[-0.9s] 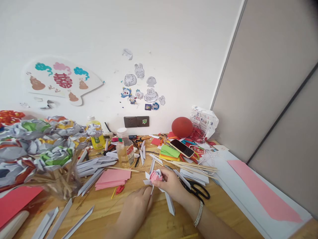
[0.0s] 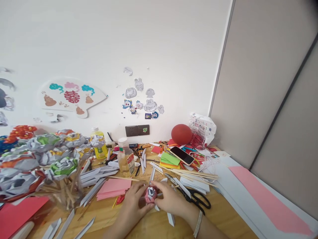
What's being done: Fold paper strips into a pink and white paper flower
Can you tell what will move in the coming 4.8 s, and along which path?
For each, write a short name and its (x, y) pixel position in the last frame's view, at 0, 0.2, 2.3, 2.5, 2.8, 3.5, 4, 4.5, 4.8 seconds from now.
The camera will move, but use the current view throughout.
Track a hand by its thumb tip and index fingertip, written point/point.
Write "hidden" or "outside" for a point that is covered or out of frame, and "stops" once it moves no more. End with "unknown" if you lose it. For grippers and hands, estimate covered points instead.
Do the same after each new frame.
pink and white paper flower: (151, 195) (148, 191) (154, 200) (154, 200) (154, 200) (150, 204) stops
short thin wooden stick: hidden hidden (166, 178) (161, 189) (162, 196) (158, 204) (156, 208) stops
left hand: (152, 202)/(151, 186) (150, 196)/(149, 182) unknown
right hand: (156, 200)/(149, 182) (160, 191)/(151, 176) (171, 182)/(167, 181) (167, 190)/(162, 190) (161, 199)/(160, 196) (158, 205)/(155, 205) (156, 208)/(155, 211) (157, 210)/(155, 214) (159, 211)/(155, 215)

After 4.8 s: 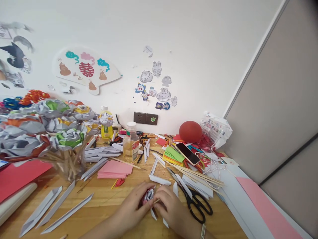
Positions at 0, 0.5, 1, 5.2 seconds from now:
short thin wooden stick: (156, 201) (156, 203) hidden (166, 199)
left hand: (153, 199)/(157, 187) (151, 202)/(156, 188) (150, 203)/(157, 188) (127, 216)/(131, 203)
right hand: (157, 204)/(153, 207) (155, 204)/(151, 206) (154, 202)/(154, 206) (194, 234)/(183, 238)

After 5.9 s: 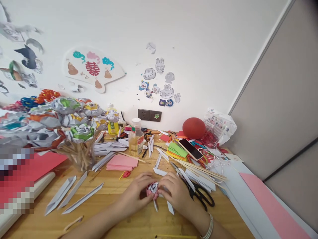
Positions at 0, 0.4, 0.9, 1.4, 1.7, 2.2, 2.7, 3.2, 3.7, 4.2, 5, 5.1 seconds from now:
pink and white paper flower: (153, 189) (152, 194) (152, 194) (153, 196) (152, 197) (151, 197) (151, 195) stops
left hand: (157, 194)/(161, 186) (156, 199)/(162, 187) (157, 199)/(163, 189) (158, 202)/(164, 191) (158, 204)/(164, 192) (158, 204)/(163, 191) (157, 201)/(163, 190) (157, 199)/(162, 187) (154, 197)/(161, 186) (156, 199)/(162, 190) (151, 205)/(149, 186) (153, 202)/(146, 192)
right hand: (158, 190)/(159, 191) (157, 194)/(156, 196) (157, 197)/(158, 200) (156, 198)/(158, 200) (155, 199)/(157, 202) (155, 200)/(158, 202) (153, 198)/(157, 199) (155, 196)/(156, 197) (156, 194)/(156, 197) (155, 193)/(156, 193) (154, 203)/(155, 187) (153, 203)/(155, 190)

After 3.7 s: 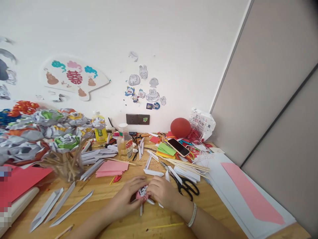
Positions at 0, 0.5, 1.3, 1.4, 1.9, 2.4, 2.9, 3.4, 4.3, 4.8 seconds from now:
short thin wooden stick: hidden hidden hidden hidden hidden hidden (159, 185) (149, 183) hidden hidden
folded white paper strip: (161, 205) (161, 205) (161, 205) (161, 205) (161, 205) (161, 205) (161, 205) (157, 199) (161, 203) (161, 203)
left hand: (145, 197)/(151, 185) (146, 198)/(151, 189) (141, 205)/(140, 188) (143, 201)/(137, 193) (144, 200)/(140, 193) (141, 194)/(140, 190) (144, 191)/(144, 186) (145, 194)/(150, 180) (149, 201)/(152, 186) (147, 205)/(150, 184)
right hand: (146, 194)/(147, 196) (145, 193)/(146, 193) (145, 202)/(145, 187) (143, 202)/(146, 190) (143, 203)/(147, 193) (145, 193)/(148, 185) (158, 188)/(158, 187) (153, 183)/(151, 183) (148, 185)/(152, 189) (148, 185)/(149, 186)

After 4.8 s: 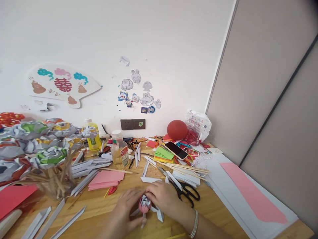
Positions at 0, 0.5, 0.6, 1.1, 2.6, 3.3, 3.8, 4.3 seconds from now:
right hand: (146, 195)/(147, 195) (146, 200)/(145, 200) (146, 199)/(145, 200) (145, 200)/(146, 200) (147, 200)/(149, 199) (147, 201)/(148, 201) (146, 200)/(149, 203) (148, 200)/(146, 202)

